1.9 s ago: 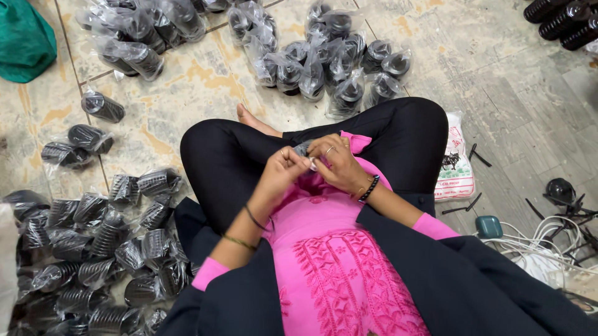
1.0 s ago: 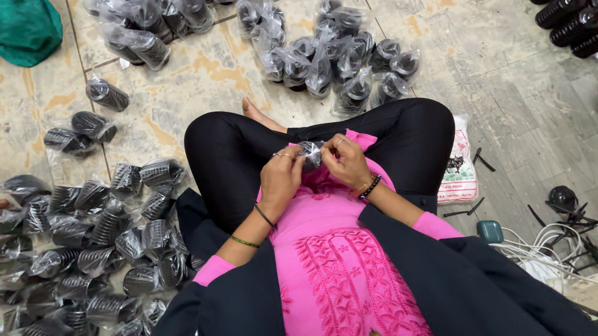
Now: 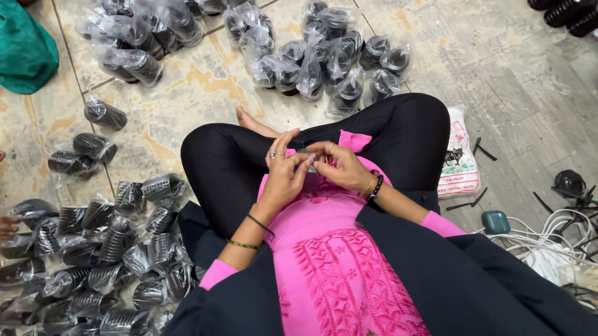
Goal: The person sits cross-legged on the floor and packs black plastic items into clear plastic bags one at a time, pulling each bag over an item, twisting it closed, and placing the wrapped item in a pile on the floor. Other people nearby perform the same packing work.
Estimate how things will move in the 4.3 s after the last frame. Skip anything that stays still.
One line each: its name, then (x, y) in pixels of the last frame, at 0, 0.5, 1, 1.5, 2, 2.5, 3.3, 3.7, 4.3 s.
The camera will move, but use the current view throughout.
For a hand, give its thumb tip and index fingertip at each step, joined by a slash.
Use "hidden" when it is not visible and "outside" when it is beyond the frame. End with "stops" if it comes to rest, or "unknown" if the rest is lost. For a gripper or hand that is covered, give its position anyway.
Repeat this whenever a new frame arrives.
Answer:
black ribbed plastic item in clear bag: (307, 161) (311, 160) (310, 168) (302, 151) (187, 197) hidden hidden hidden hidden
black ribbed plastic item in clear bag: (347, 94) (347, 94) (347, 94) (347, 94) (347, 94) (334, 107) (317, 120) (330, 169) (308, 166)
left hand: (311, 162)/(310, 158) (304, 162)/(304, 163) (307, 166)/(307, 163) (300, 156)/(303, 157) (155, 205)/(149, 205) (299, 118)/(298, 114) (294, 122)/(292, 124) (308, 143)/(306, 144) (314, 166)/(312, 164)
right hand: (316, 162)/(311, 154) (313, 169)/(314, 162) (314, 165)/(315, 162) (308, 162)/(310, 155) (331, 116)/(339, 114) (320, 105)/(346, 95) (340, 125)/(321, 110) (332, 168)/(309, 144) (321, 178)/(319, 164)

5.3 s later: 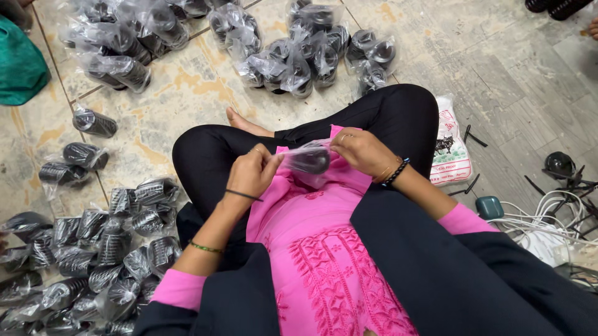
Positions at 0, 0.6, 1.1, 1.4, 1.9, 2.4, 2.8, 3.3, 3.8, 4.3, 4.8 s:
black ribbed plastic item in clear bag: (309, 161) (313, 174) (314, 168) (316, 176) (306, 154) (313, 172) (304, 153) (298, 147) (314, 168) (304, 151) (297, 153)
left hand: (281, 156)/(270, 163) (305, 151)/(303, 163) (316, 167)/(302, 168) (309, 154)/(301, 159) (304, 155)/(299, 161) (305, 153)/(301, 158) (299, 153)/(292, 156) (296, 153)/(289, 157) (307, 151)/(303, 156) (301, 153)/(298, 155) (291, 149)/(285, 154)
right hand: (335, 152)/(333, 149) (316, 162)/(313, 157) (317, 155)/(315, 147) (316, 150)/(312, 142) (311, 157)/(315, 152) (313, 158)/(315, 157) (312, 156)/(311, 142) (316, 141)/(320, 143) (315, 151)/(316, 148) (308, 156)/(305, 149) (297, 160)/(297, 153)

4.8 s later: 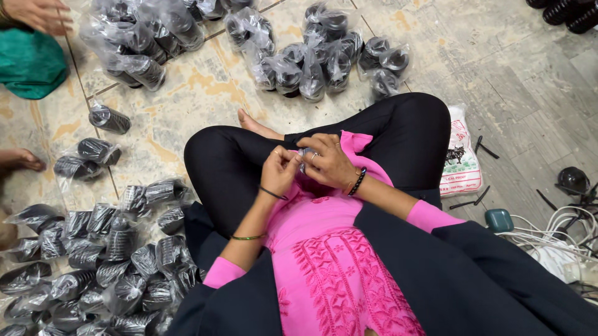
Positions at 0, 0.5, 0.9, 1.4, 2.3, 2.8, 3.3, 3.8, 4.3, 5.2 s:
black ribbed plastic item in clear bag: (306, 160) (308, 161) (306, 150) (212, 193) hidden hidden hidden hidden hidden hidden
black ribbed plastic item in clear bag: (384, 84) (384, 84) (384, 84) (384, 84) (322, 104) (319, 134) (320, 154) (307, 171) (309, 178) (299, 156)
left hand: (300, 155)/(294, 159) (302, 158)/(298, 159) (298, 153)/(292, 157) (180, 209)/(173, 207) (309, 104)/(314, 114) (278, 122)/(281, 126) (290, 146)/(291, 148) (304, 143)/(304, 144) (279, 174)/(277, 173) (305, 143)/(303, 152)
right hand: (307, 166)/(307, 159) (311, 162)/(314, 158) (304, 162)/(308, 155) (324, 125)/(332, 120) (312, 121)/(323, 104) (329, 135)/(311, 130) (335, 153)/(310, 131) (311, 162)/(307, 156) (339, 179)/(338, 175) (325, 180)/(319, 176)

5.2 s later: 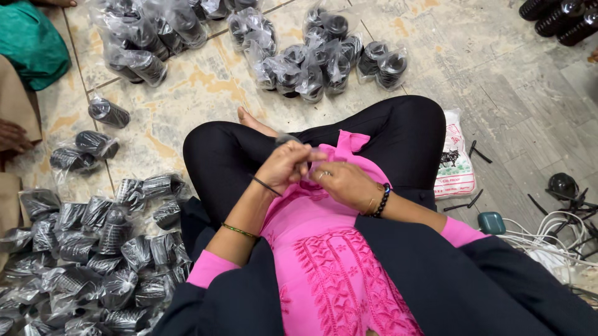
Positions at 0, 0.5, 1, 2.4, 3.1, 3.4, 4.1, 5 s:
black ribbed plastic item in clear bag: (297, 154) (316, 168) (316, 175) (313, 168) (306, 156) (314, 171) (309, 140) (312, 164)
left hand: (303, 144)/(301, 153) (321, 167)/(308, 171) (313, 165)/(304, 170) (309, 158)/(299, 162) (287, 149)/(283, 161) (306, 150)/(301, 154) (305, 150)/(301, 151) (301, 151)/(295, 154)
right hand: (322, 180)/(316, 176) (323, 153)/(324, 150) (313, 171)/(303, 158) (318, 159)/(318, 152) (322, 144)/(325, 144) (317, 154)/(316, 148) (312, 152)/(316, 150) (313, 163)/(310, 158)

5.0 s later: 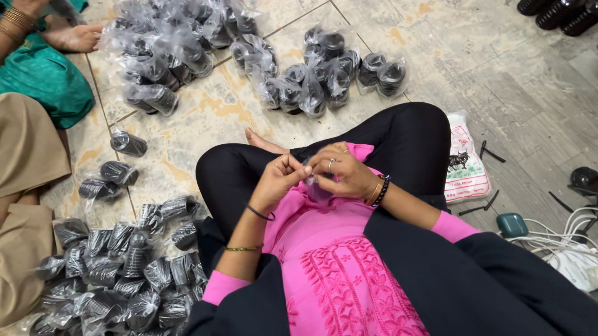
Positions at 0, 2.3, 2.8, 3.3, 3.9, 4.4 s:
black ribbed plastic item in clear bag: (391, 77) (365, 131) (351, 134) (339, 124) (326, 162) (325, 170)
right hand: (319, 178)/(316, 173) (352, 121)/(376, 121) (332, 134)/(345, 126) (334, 127)/(332, 112) (328, 158)/(317, 133) (336, 180)/(317, 146)

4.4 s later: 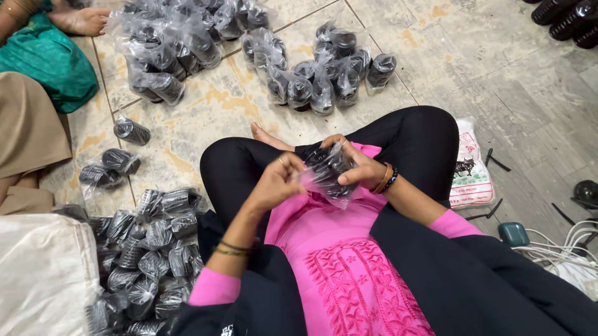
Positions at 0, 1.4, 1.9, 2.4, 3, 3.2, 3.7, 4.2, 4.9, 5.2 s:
black ribbed plastic item in clear bag: (330, 172) (324, 184) (317, 179) (331, 191) (329, 175) (336, 184) (340, 187) (339, 190) (336, 190) (335, 184)
left hand: (308, 183)/(304, 171) (305, 191)/(301, 186) (308, 178)/(293, 178) (323, 165)/(322, 172) (323, 154)/(324, 165) (328, 162)/(328, 172) (339, 187)/(329, 185) (338, 182)/(327, 183) (333, 175)/(330, 175) (332, 169)/(331, 168)
right hand: (342, 183)/(324, 148) (346, 184)/(345, 177) (351, 175)/(348, 170) (329, 185)/(327, 180) (330, 188)/(324, 182) (336, 171)/(338, 167) (338, 174)/(339, 171) (337, 168)/(337, 169) (333, 169)/(335, 170) (334, 162)/(335, 164)

